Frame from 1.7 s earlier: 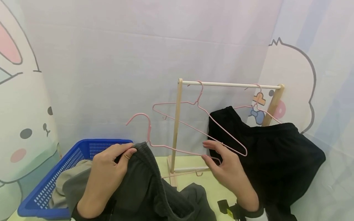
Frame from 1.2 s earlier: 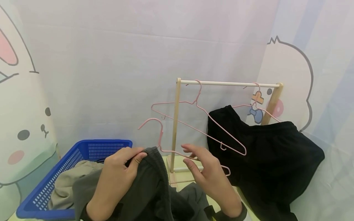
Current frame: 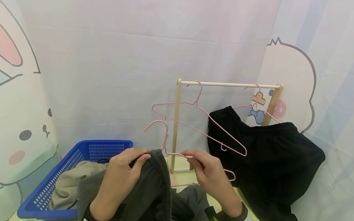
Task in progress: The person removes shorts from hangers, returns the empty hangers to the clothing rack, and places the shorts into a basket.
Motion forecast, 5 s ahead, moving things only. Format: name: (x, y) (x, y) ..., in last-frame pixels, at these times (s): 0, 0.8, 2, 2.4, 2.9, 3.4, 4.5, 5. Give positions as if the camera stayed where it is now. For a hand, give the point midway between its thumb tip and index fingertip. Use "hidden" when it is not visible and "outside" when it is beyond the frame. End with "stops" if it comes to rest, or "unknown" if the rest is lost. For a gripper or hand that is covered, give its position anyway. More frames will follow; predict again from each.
dark gray shorts: (150, 194) (152, 194) (149, 193) (147, 193) (145, 192) stops
pink wire hanger: (167, 153) (176, 149) (189, 144) (198, 141) (207, 138) (216, 139) (226, 140) (235, 141)
left hand: (153, 154) (151, 154) (148, 154) (145, 152) (142, 150) (143, 151) (142, 151) (136, 149)
right hand: (187, 157) (196, 154) (211, 150) (221, 149) (229, 149) (240, 149) (251, 149) (260, 151)

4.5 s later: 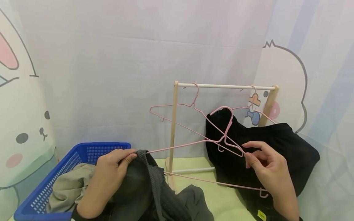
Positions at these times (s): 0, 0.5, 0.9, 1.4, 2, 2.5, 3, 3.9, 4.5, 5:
dark gray shorts: (143, 194) (141, 194) (140, 193) (141, 193) (143, 194) (148, 195) (163, 201) (184, 206) stops
pink wire hanger: (222, 141) (231, 142) (233, 142) (223, 145) (221, 151) (250, 147) (254, 143) (256, 142) (260, 142) (266, 143)
left hand: (139, 153) (134, 151) (130, 150) (135, 150) (133, 150) (141, 153) (164, 169) (161, 159) (164, 142) (175, 136)
right hand: (246, 149) (255, 151) (256, 152) (247, 154) (246, 158) (276, 159) (280, 157) (282, 157) (285, 158) (291, 160)

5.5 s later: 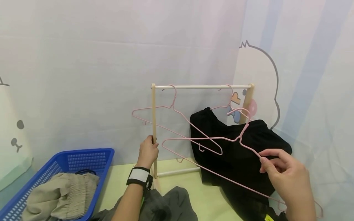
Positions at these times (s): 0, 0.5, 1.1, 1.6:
pink wire hanger: (238, 141) (232, 140) (265, 108) (217, 102)
right hand: (261, 156) (255, 153) (290, 126) (236, 109)

